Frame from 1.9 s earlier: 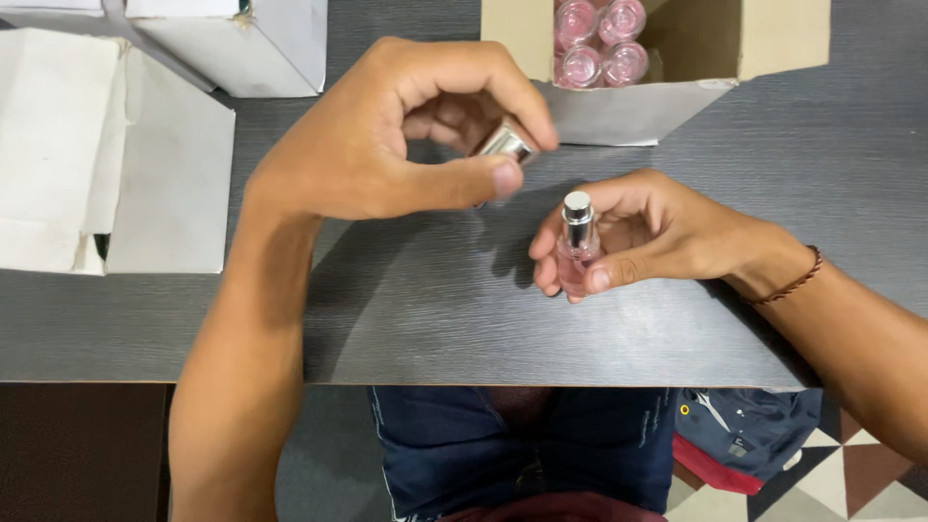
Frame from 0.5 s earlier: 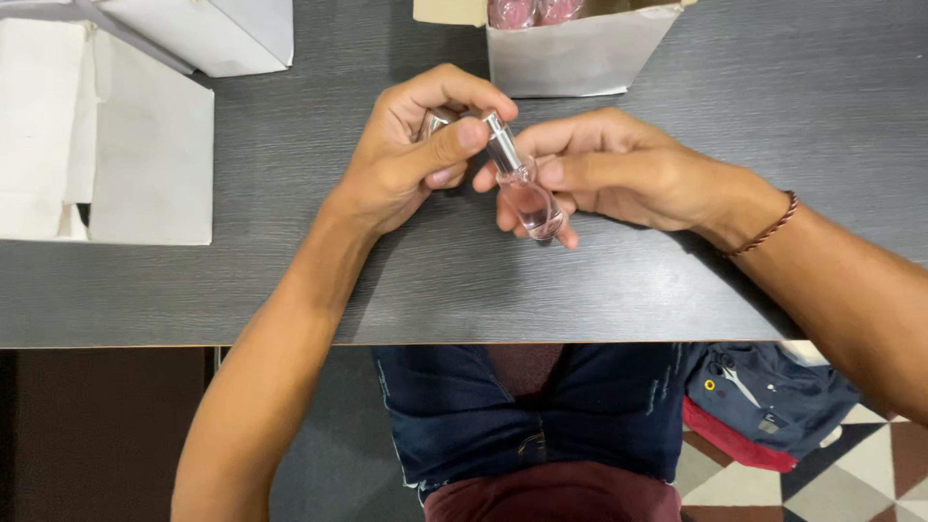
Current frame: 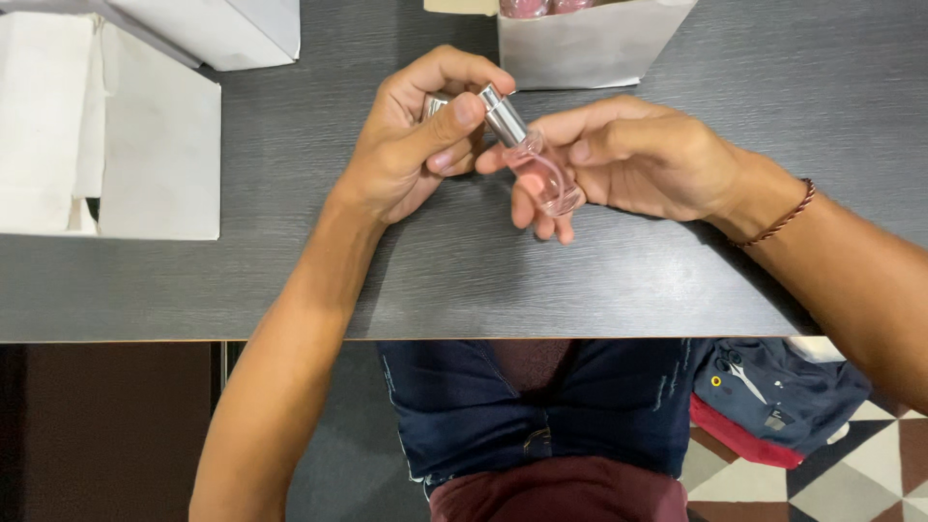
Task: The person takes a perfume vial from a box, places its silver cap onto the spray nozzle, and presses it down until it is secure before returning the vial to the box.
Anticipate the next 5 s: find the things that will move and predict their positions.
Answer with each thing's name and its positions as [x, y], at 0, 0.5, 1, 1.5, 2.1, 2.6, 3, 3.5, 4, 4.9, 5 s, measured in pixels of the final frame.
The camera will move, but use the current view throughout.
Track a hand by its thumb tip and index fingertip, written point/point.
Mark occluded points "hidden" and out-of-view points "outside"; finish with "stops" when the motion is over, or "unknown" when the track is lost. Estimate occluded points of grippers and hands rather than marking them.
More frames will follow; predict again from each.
pink glass perfume vial with silver spray nozzle: [534, 160] [538, 145] [531, 156] [520, 151] [516, 142] [508, 138] [513, 142] [528, 140] [518, 139] [515, 161] [518, 162]
silver perfume cap: [435, 109] [426, 106] [428, 106] [432, 114] [432, 110] [433, 109] [435, 113] [438, 116] [440, 112] [445, 134] [449, 137]
left hand: [478, 102]/[503, 86] [471, 92]/[481, 88] [475, 107]/[494, 88] [475, 124]/[497, 78] [479, 121]/[492, 74] [484, 123]/[500, 72] [490, 138]/[502, 78] [498, 143]/[509, 85] [490, 131]/[514, 69] [503, 167]/[516, 123] [506, 174]/[523, 129]
right hand: [570, 155]/[485, 169] [584, 147]/[489, 171] [565, 173]/[487, 180] [545, 193]/[490, 172] [540, 189]/[492, 165] [537, 187]/[496, 173] [536, 205]/[503, 175] [532, 222]/[510, 171] [543, 169]/[498, 166] [510, 205]/[519, 158] [511, 207]/[520, 160]

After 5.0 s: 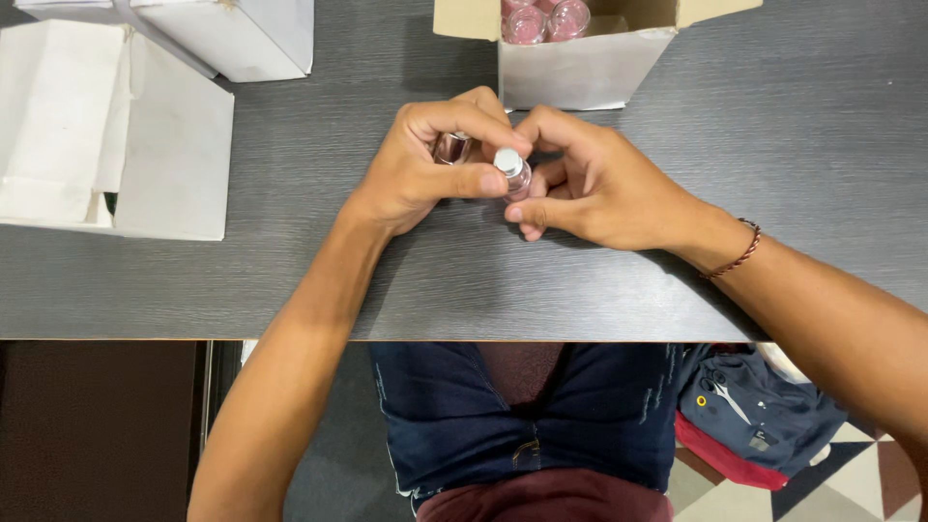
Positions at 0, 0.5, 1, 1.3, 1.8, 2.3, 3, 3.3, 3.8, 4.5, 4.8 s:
pink glass perfume vial with silver spray nozzle: [515, 174] [521, 181] [512, 156] [517, 153] [524, 149] [515, 154] [513, 154] [519, 152] [530, 145] [526, 141] [519, 142]
silver perfume cap: [452, 148] [456, 154] [434, 125] [428, 121] stops
left hand: [504, 183]/[520, 144] [516, 196]/[526, 155] [471, 128]/[499, 91] [467, 116]/[490, 91] [472, 112]/[477, 94] [472, 122]/[486, 100] [470, 113]/[491, 95] [471, 108]/[486, 95] [473, 105]/[464, 109] [470, 103]/[467, 100] [472, 104]/[480, 88]
right hand: [507, 216]/[516, 173] [502, 219]/[521, 179] [513, 203]/[500, 184] [542, 157]/[491, 173] [555, 146]/[491, 159] [536, 176]/[495, 160] [529, 209]/[496, 161] [541, 177]/[492, 159] [554, 132]/[489, 166] [560, 138]/[503, 161] [545, 161]/[489, 152]

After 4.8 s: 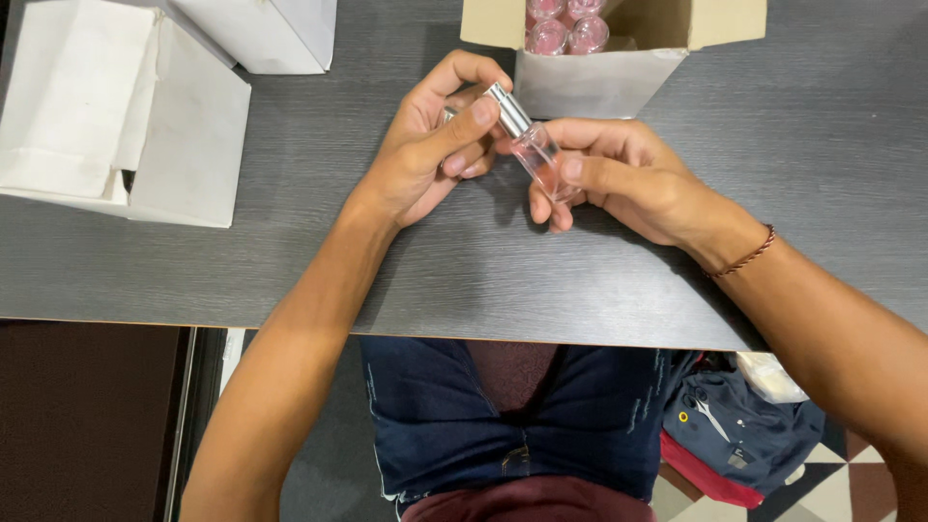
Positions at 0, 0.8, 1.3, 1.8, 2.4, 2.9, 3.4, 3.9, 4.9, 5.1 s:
pink glass perfume vial with silver spray nozzle: [535, 146] [531, 145] [537, 142] [536, 143] [531, 148] [545, 149] stops
left hand: [494, 107]/[501, 93] [499, 126]/[510, 88] [500, 122]/[514, 86] [499, 120]/[519, 81] [500, 127]/[517, 96] [500, 128]/[507, 107] [503, 126]/[516, 101] [496, 113]/[510, 95] [500, 124]/[511, 104] [499, 116]/[507, 99]
right hand: [560, 165]/[504, 155] [537, 202]/[517, 155] [536, 199]/[512, 161] [555, 159]/[522, 162] [537, 193]/[540, 148] [532, 210]/[550, 149] [529, 212]/[542, 172] [569, 151]/[502, 160] [528, 212]/[514, 175] [537, 195]/[515, 175]

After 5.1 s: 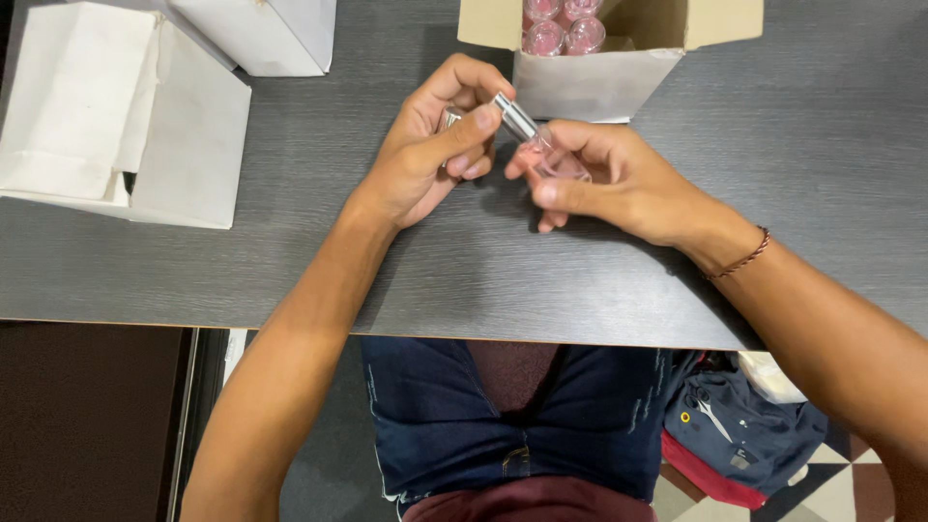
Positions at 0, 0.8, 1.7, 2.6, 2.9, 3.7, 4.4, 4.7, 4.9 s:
pink glass perfume vial with silver spray nozzle: [544, 148] [546, 135] [527, 146] [527, 161] [523, 162] [537, 158] [526, 156] stops
left hand: [496, 115]/[503, 98] [491, 94]/[480, 101] [484, 107]/[498, 91] [494, 118]/[507, 102] [494, 119]/[501, 105] [499, 125]/[503, 111] [490, 112]/[512, 92] [489, 111]/[522, 90] [489, 108]/[516, 100]
right hand: [535, 194]/[513, 175] [585, 121]/[500, 147] [531, 207]/[503, 158] [543, 174]/[510, 179] [533, 194]/[521, 173] [528, 217]/[503, 176] [541, 193]/[502, 163] [539, 186]/[498, 160] [543, 190]/[493, 159]

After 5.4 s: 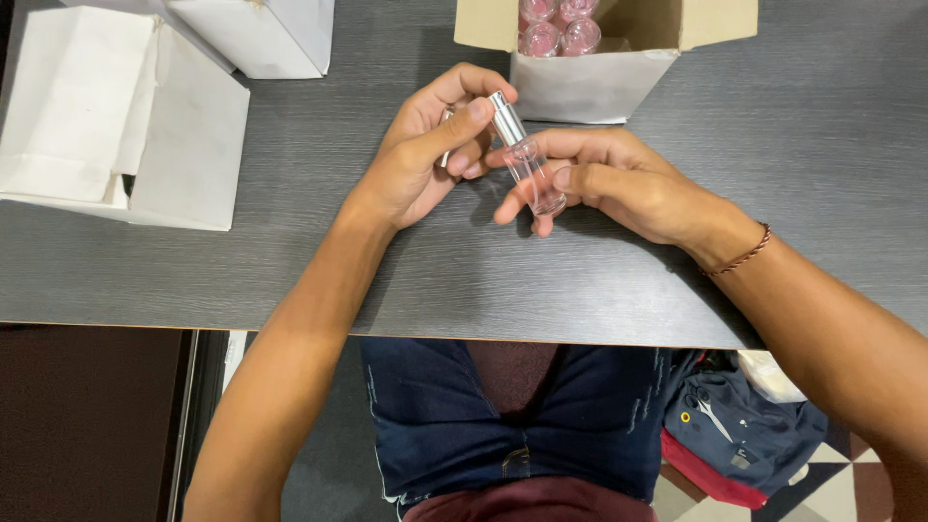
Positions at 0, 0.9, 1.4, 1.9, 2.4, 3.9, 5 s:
right hand: [549, 174]/[489, 164] [528, 203]/[500, 164] [525, 208]/[497, 163] [525, 219]/[505, 171] [525, 223]/[504, 177] [543, 166]/[500, 168] [530, 197]/[509, 169]

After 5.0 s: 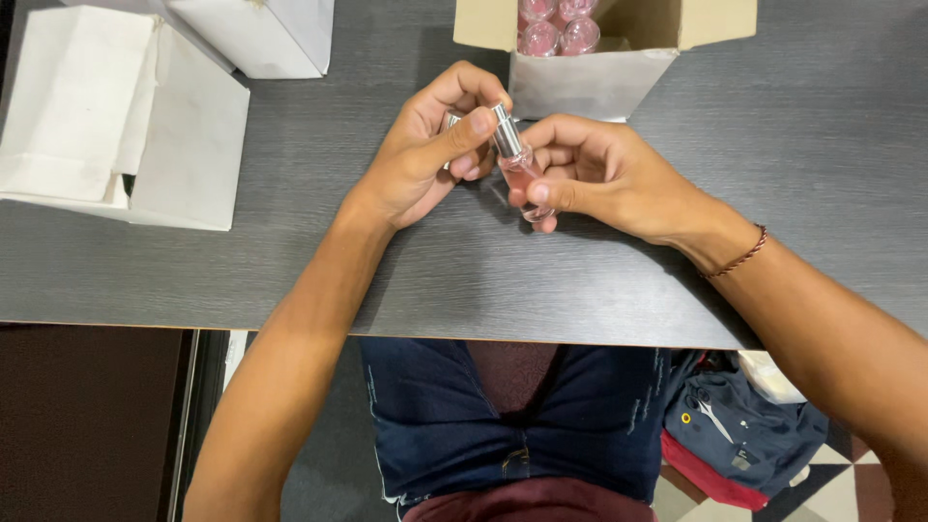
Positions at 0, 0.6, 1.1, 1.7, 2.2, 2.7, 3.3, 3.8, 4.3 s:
pink glass perfume vial with silver spray nozzle: [521, 165] [531, 163] [537, 170] [532, 147] [547, 161] [543, 174] [540, 193] outside outside
silver perfume cap: [452, 125] [453, 123] [455, 124] [454, 131] [462, 123] [492, 163] [498, 178] outside outside
left hand: [493, 118]/[500, 111] [493, 115]/[503, 110] [498, 117]/[504, 112] [447, 153]/[474, 116] [500, 115]/[481, 115] [495, 111]/[472, 143] [496, 139]/[487, 160] [421, 63]/[420, 86] [419, 55]/[416, 83]
right hand: [530, 196]/[508, 168] [533, 194]/[498, 172] [538, 171]/[513, 179] [530, 183]/[538, 146] [533, 177]/[538, 149] [527, 200]/[544, 151] [528, 212]/[539, 169] outside outside

